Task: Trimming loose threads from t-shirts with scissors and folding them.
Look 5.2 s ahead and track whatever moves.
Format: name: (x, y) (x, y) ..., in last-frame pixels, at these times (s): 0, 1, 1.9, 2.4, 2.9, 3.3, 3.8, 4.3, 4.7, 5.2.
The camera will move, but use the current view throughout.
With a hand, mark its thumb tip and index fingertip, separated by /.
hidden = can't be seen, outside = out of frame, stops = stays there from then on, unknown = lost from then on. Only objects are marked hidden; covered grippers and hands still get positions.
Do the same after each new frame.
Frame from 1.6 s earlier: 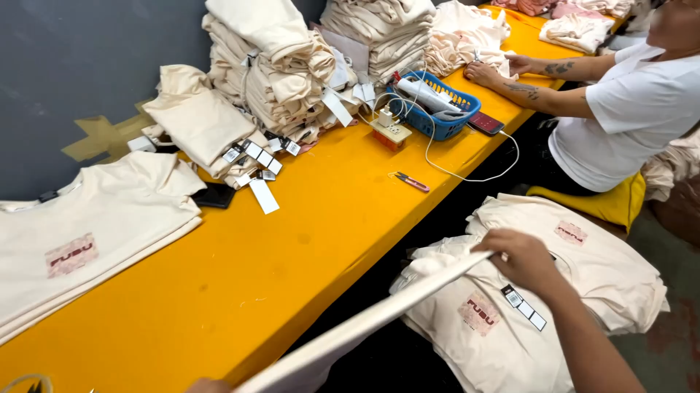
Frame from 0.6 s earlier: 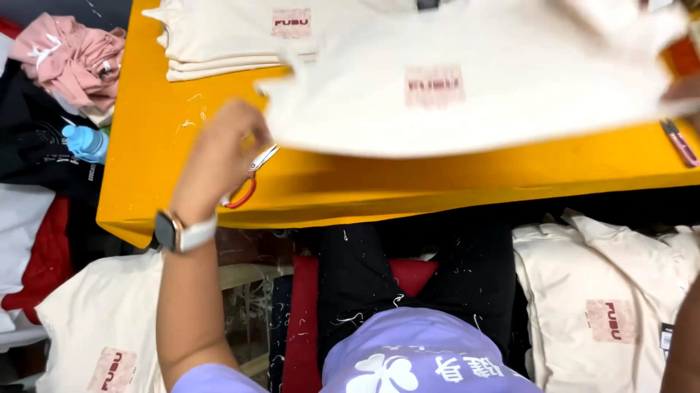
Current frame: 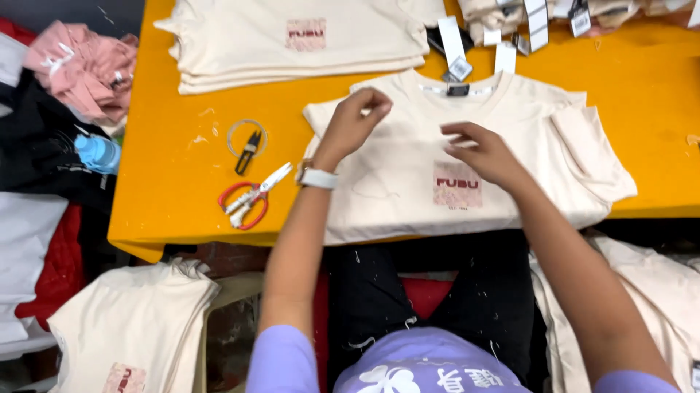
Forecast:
cream FUBU t-shirt: (465, 164) (457, 154) (462, 140) (458, 137) (457, 142) (456, 139) (457, 139) (450, 148) (456, 158) (462, 166)
left hand: (388, 109)/(387, 105) (376, 80)/(376, 87) (370, 75)/(360, 98) (347, 61)/(358, 93) (372, 96)/(366, 102) (362, 90)/(369, 87) (363, 88)/(367, 83) (343, 82)/(348, 79) (331, 153)/(342, 154) (400, 187)/(405, 178)
right hand: (447, 149)/(446, 129) (422, 138)/(416, 112) (418, 110)/(443, 72) (417, 109)/(442, 72) (416, 109)/(440, 73) (416, 108)/(441, 72) (418, 108)/(445, 69) (543, 86)/(540, 71) (572, 185)/(568, 180) (463, 222)/(465, 199)

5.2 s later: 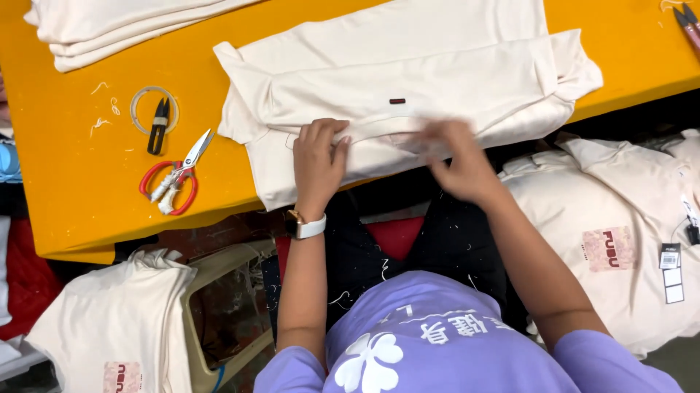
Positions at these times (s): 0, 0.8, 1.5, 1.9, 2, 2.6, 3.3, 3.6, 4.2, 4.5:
cream FUBU t-shirt: (405, 98) (399, 99) (400, 100) (400, 100) (400, 100) (401, 104) (389, 103) (394, 104) (401, 95) (399, 95)
black thread snips: (159, 126) (159, 126) (165, 111) (213, 92) (268, 98) (326, 148) (443, 118) (438, 116) (313, 120) (296, 118)
left hand: (343, 136)/(346, 124) (336, 134)/(343, 128) (177, 118)/(152, 120) (222, 105)/(207, 96) (271, 111)/(266, 98) (336, 158)/(330, 144) (430, 134)/(436, 118) (441, 126)/(433, 118) (317, 134)/(307, 123) (313, 125)/(296, 110)
right hand: (417, 163)/(414, 138) (478, 120)/(482, 128) (582, 107)/(581, 113) (512, 143)/(519, 145) (469, 157)/(476, 150) (550, 121)/(535, 94) (540, 75)/(538, 84) (554, 80)/(550, 76) (474, 74)/(495, 90) (483, 88)/(484, 72)

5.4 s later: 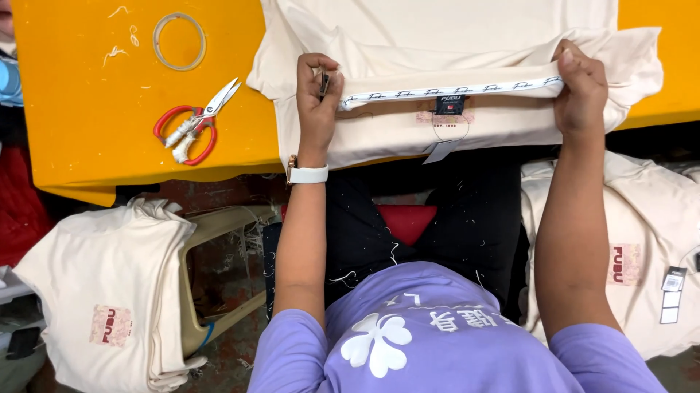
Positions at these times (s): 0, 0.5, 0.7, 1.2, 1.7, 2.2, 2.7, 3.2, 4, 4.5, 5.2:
cream FUBU t-shirt: (448, 71) (449, 70) (450, 66) (449, 62) (450, 59) (448, 60) (445, 66) (446, 66) (435, 63) stops
black thread snips: (324, 85) (367, 78) (408, 93) (404, 85) (426, 95) (431, 96) (409, 75) (400, 70) (482, 69) (490, 86) (475, 75)
left hand: (339, 72)/(333, 68) (373, 88)/(363, 70) (410, 98)/(399, 88) (413, 93)/(397, 84) (420, 99)/(406, 95) (429, 98)/(409, 94) (413, 84)/(401, 78) (403, 76)/(393, 77) (489, 82)/(491, 78) (492, 95)/(487, 89) (492, 86)/(488, 84)
right hand: (560, 52)/(564, 81) (499, 83)/(500, 85) (450, 102)/(442, 98) (436, 93)/(435, 97) (451, 86)/(447, 88) (460, 84)/(456, 88) (527, 109)/(536, 100) (494, 98)/(503, 83) (483, 106)/(495, 92) (484, 102)/(495, 98) (481, 100)/(490, 91)

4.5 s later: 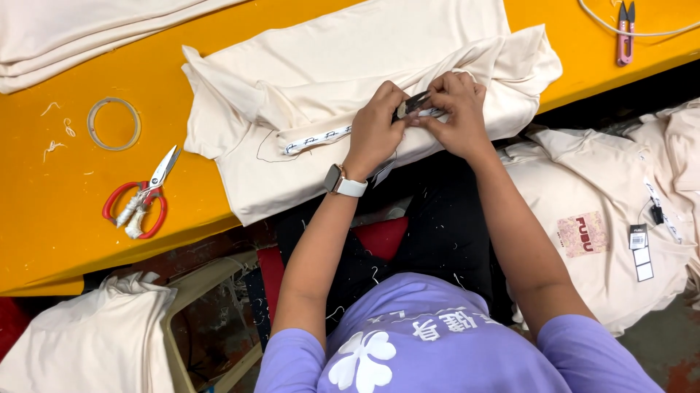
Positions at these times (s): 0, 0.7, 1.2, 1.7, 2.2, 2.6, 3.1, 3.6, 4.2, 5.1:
cream FUBU t-shirt: (355, 96) (355, 95) (360, 85) (363, 88) (356, 87) (358, 87) (357, 88) (363, 83) (361, 83) (365, 92)
black thread snips: (409, 106) (394, 98) (383, 103) (407, 114) (392, 98) (399, 92) (406, 95) (396, 113) (402, 113) (412, 111)
left hand: (414, 113)/(408, 109) (411, 105)/(408, 104) (397, 110)/(384, 96) (408, 122)/(399, 110) (410, 110)/(401, 101) (410, 107)/(405, 99) (412, 110)/(405, 100) (404, 121)/(387, 110) (407, 120)/(392, 113) (396, 123)/(403, 109)
right hand: (410, 120)/(419, 114) (406, 119)/(412, 109) (409, 122)/(415, 110) (409, 123)/(414, 112) (408, 122)/(413, 111) (407, 123)/(414, 112) (407, 123)/(414, 112) (409, 124)/(414, 113) (409, 124)/(414, 112) (413, 122)/(420, 99)

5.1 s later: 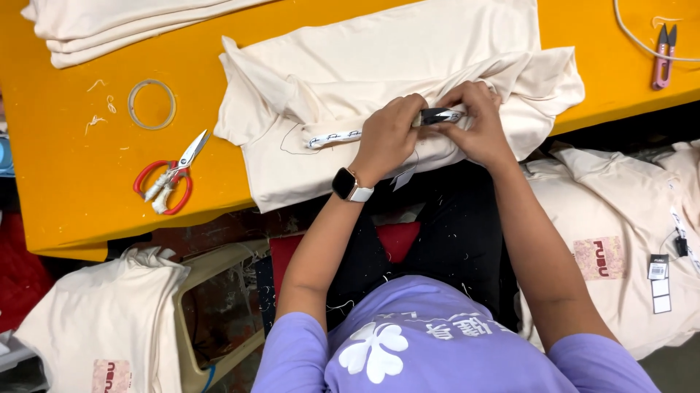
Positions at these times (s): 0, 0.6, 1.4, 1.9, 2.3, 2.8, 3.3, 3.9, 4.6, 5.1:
cream FUBU t-shirt: (388, 93) (388, 90) (382, 87) (383, 91) (384, 89) (385, 93) (383, 93) (386, 91) (388, 92) (368, 85)
black thread snips: (432, 116) (441, 120) (423, 104) (445, 119) (440, 112) (416, 120) (429, 115) (437, 109) (300, 118) (289, 136)
left hand: (415, 126)/(423, 112) (427, 119)/(440, 113) (411, 107)/(423, 101) (421, 108)/(431, 103) (417, 119)/(431, 106) (424, 127)/(413, 116) (436, 124)/(425, 109) (429, 118)/(426, 109) (322, 130)/(303, 120) (307, 135)/(295, 128)
right hand: (432, 127)/(441, 105) (438, 123)/(442, 118) (440, 120)/(442, 117) (436, 124)/(443, 121) (436, 121)/(441, 121) (424, 128)/(438, 101) (446, 101)/(448, 108) (452, 93)/(452, 101) (334, 134)/(334, 119) (351, 130)/(346, 108)

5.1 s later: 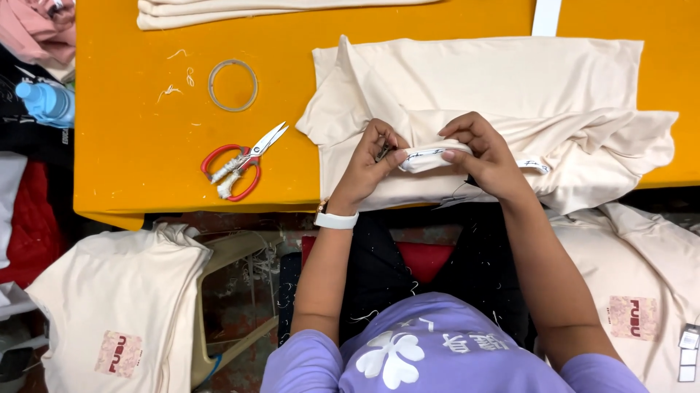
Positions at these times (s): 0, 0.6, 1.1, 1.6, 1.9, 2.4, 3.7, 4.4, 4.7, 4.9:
cream FUBU t-shirt: (481, 115) (477, 118) (477, 125) (472, 144) (472, 157) (488, 170) (478, 166) (493, 188) (522, 188) (511, 171)
black thread snips: (384, 148) (384, 153) (346, 139) (525, 214) (506, 267) (481, 183) (418, 220) (415, 236) (460, 132) (532, 158)
left hand: (404, 151)/(392, 141) (404, 155)/(396, 141) (363, 125)/(354, 121) (520, 231)/(525, 209) (494, 259)/(507, 249) (513, 185)/(490, 178) (424, 238)/(420, 213) (418, 240)/(415, 226) (478, 140)/(456, 131) (529, 175)/(532, 146)
right hand: (447, 154)/(446, 131) (447, 161)/(447, 139) (531, 161)/(547, 148) (537, 200)/(548, 200) (559, 185)/(562, 182) (560, 224)/(513, 203) (574, 225)/(529, 202) (657, 298)/(643, 297) (695, 156)/outside (539, 183)/(531, 179)

